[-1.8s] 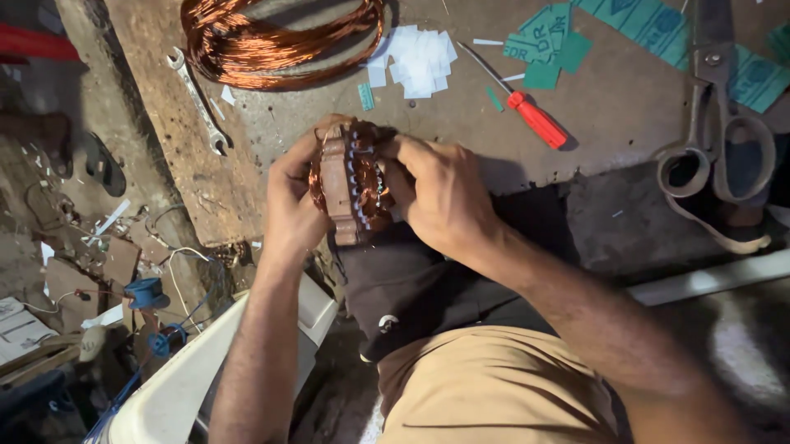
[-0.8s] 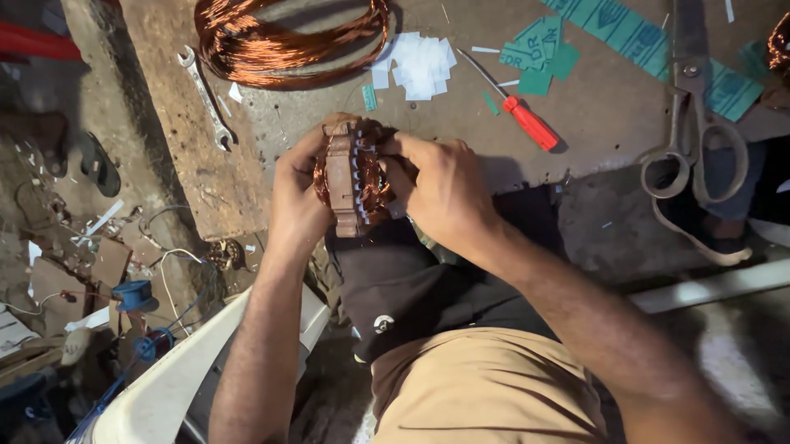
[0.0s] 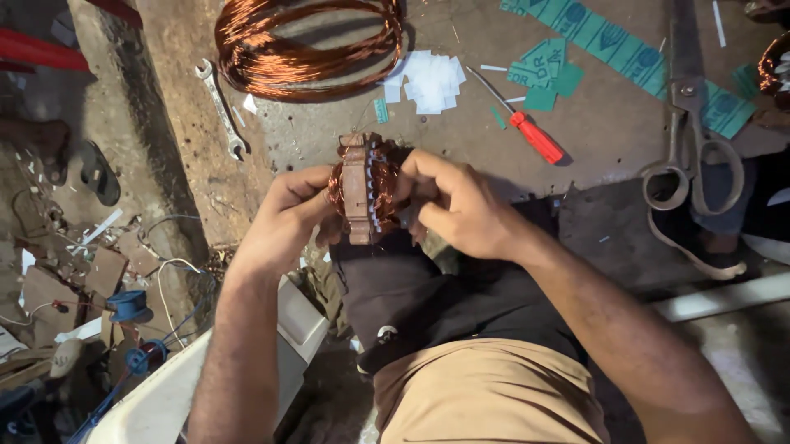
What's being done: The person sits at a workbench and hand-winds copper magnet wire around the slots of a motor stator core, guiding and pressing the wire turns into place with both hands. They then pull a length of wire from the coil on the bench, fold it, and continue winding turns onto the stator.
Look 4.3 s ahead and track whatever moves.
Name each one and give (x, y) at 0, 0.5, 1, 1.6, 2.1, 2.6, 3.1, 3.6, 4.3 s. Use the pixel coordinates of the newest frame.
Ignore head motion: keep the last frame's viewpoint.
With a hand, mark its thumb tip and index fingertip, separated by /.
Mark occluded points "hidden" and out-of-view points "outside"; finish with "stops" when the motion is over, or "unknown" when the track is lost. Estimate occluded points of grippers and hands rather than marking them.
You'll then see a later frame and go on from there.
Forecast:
red-handled screwdriver: (518, 118) (518, 118) (518, 118) (518, 118) (518, 118) (518, 118) (518, 118) (518, 118) (527, 158)
left hand: (343, 187)/(359, 198) (349, 197)/(358, 190) (349, 186)/(351, 176) (346, 188)/(354, 165) (343, 189)/(354, 169) (353, 179)/(355, 169) (346, 164)/(348, 151) (347, 165)/(352, 156) (355, 171)/(366, 151)
right hand: (428, 208)/(403, 192) (416, 215)/(392, 192) (398, 188)/(401, 179) (417, 183)/(416, 176) (412, 173)/(414, 166) (400, 178)/(406, 168) (396, 185)/(396, 170) (390, 191)/(399, 178) (493, 149)/(505, 145)

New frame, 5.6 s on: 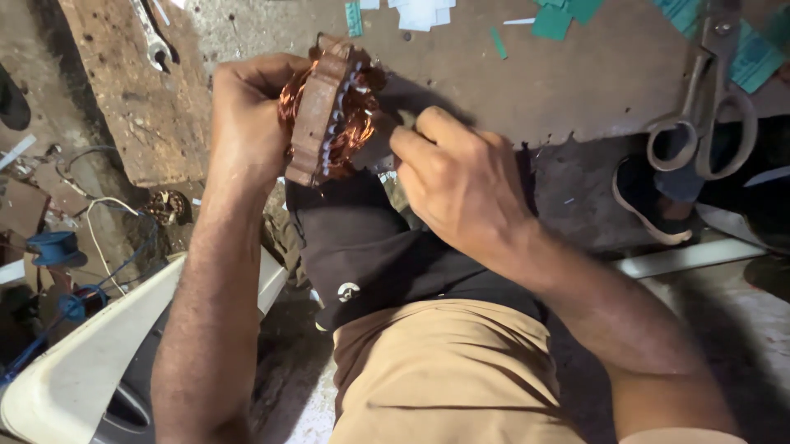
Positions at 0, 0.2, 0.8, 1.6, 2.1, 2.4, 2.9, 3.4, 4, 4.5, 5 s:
red-handled screwdriver: (397, 131) (391, 114) (392, 114) (399, 113) (400, 113) (507, 49) outside stops
small white insulation paper piece: hidden hidden hidden hidden hidden hidden hidden hidden hidden (400, 46) (421, 206)
left hand: (327, 83)/(329, 74) (326, 89)/(331, 70) (328, 86)/(328, 79) (334, 95)/(331, 88) (351, 117)/(350, 40) (351, 108)/(348, 40) (352, 110)/(330, 41) (358, 112)/(343, 45) (339, 108)/(330, 43) (333, 98)/(303, 17) (387, 240)/(365, 222)
right hand: (401, 156)/(395, 142) (407, 149)/(395, 132) (401, 151)/(392, 132) (424, 145)/(410, 125) (416, 142)/(407, 123) (495, 75)/(484, 48) (368, 109)/(376, 70) (381, 107)/(379, 82) (375, 106)/(373, 88) (420, 102)/(403, 70) (438, 212)/(435, 187)

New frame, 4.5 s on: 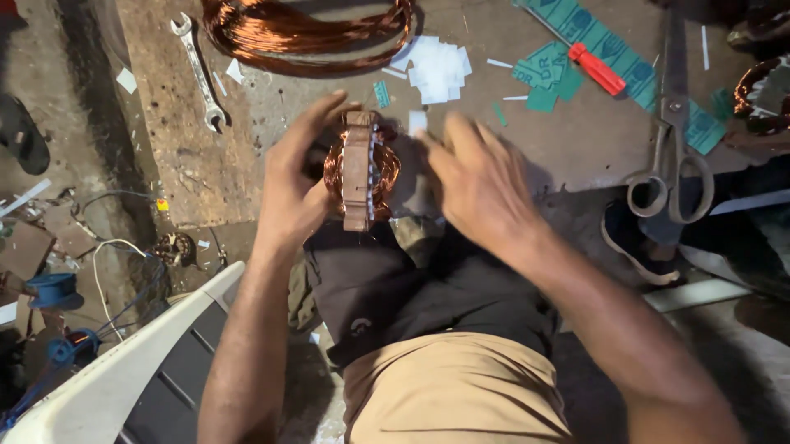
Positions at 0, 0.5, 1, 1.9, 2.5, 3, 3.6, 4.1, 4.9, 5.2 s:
small white insulation paper piece: (417, 121) (433, 249) (436, 277) (397, 154) hidden hidden hidden hidden hidden hidden
left hand: (361, 159)/(343, 98) (405, 277)/(388, 261) (424, 287)/(424, 272) (374, 153)/(366, 112) (374, 154)/(368, 114) (367, 147)/(365, 109) (368, 156)/(368, 107) (378, 157)/(368, 106) (388, 169)/(369, 113) (392, 181)/(370, 117)
right hand: (432, 164)/(419, 139) (447, 254)/(445, 233) (443, 283)/(446, 265) (407, 173)/(413, 163) (412, 173)/(410, 157) (414, 174)/(407, 150) (411, 167)/(413, 152) (393, 162)/(409, 143) (391, 176)/(407, 164) (397, 179)/(409, 168)

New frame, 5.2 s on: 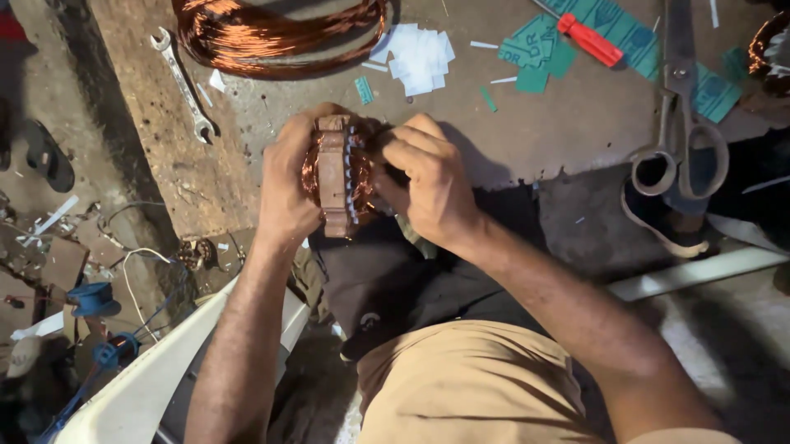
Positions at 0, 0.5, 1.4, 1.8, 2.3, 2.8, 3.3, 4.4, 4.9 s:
copper-wound motor stator: (337, 175) (337, 175) (330, 174) (336, 174) (331, 191) (323, 177) (326, 169) (285, 213) (291, 232)
left hand: (371, 178)/(340, 113) (342, 165)/(338, 106) (349, 162)/(339, 113) (345, 158)/(331, 105) (290, 173)/(315, 153) (312, 147)/(314, 136) (317, 143)/(324, 130) (255, 170)/(283, 147) (286, 260)/(239, 199)
right hand: (376, 176)/(386, 164) (369, 158)/(387, 145) (360, 155)/(389, 139) (370, 152)/(383, 134) (351, 251)/(337, 231) (323, 235)/(316, 205) (328, 223)/(320, 214) (410, 195)/(397, 185) (355, 254)/(362, 239)

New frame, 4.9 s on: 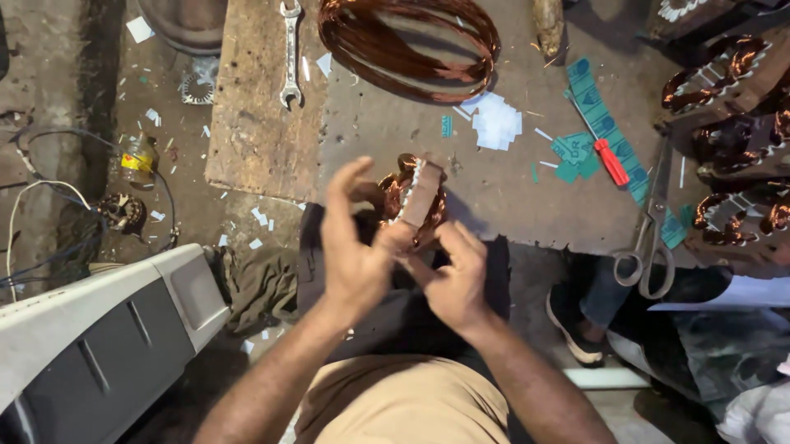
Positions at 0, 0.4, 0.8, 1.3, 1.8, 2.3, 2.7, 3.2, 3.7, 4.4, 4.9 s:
copper-wound motor stator: (412, 203) (409, 179) (418, 171) (433, 168) (433, 163) (431, 160) (432, 164) (430, 153) (421, 149) (445, 145) (451, 149)
left hand: (409, 223)/(366, 160) (405, 172)/(382, 128) (434, 156)/(427, 114) (456, 154)/(448, 131) (455, 141)/(453, 120) (452, 130)/(445, 125) (448, 126)/(443, 121) (432, 97)/(432, 114) (412, 84)/(415, 103) (458, 85)/(455, 92) (467, 88)/(466, 91)
right hand: (398, 252)/(416, 240) (430, 267)/(432, 261) (428, 218)/(412, 209) (404, 221)/(401, 212) (388, 208)/(405, 203) (382, 207)/(404, 197) (379, 203)/(397, 191) (408, 210)/(393, 195) (434, 221)/(421, 204) (458, 188)/(458, 177) (483, 179)/(504, 179)

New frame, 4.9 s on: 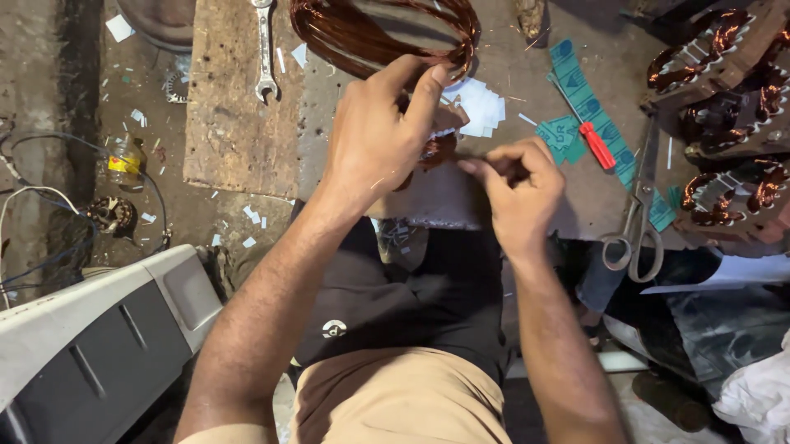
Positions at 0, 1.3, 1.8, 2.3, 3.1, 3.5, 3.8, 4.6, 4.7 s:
copper-wound motor stator: (430, 132) (430, 156) (424, 159) (432, 158) (427, 179) (423, 168) stops
left hand: (441, 67)/(442, 71) (415, 209)/(400, 180) (421, 217)/(384, 154) (386, 162)/(405, 74) (412, 197)/(407, 187) (411, 158)/(407, 175) (408, 167)/(406, 167) (407, 162)/(404, 165) (406, 157)/(401, 161)
right hand: (468, 163)/(488, 161) (424, 206)/(438, 198) (429, 214)/(453, 180) (505, 137)/(466, 70) (456, 184)/(444, 174) (452, 174)/(438, 166) (451, 171)/(437, 163) (446, 176)/(435, 160) (445, 176)/(434, 159)

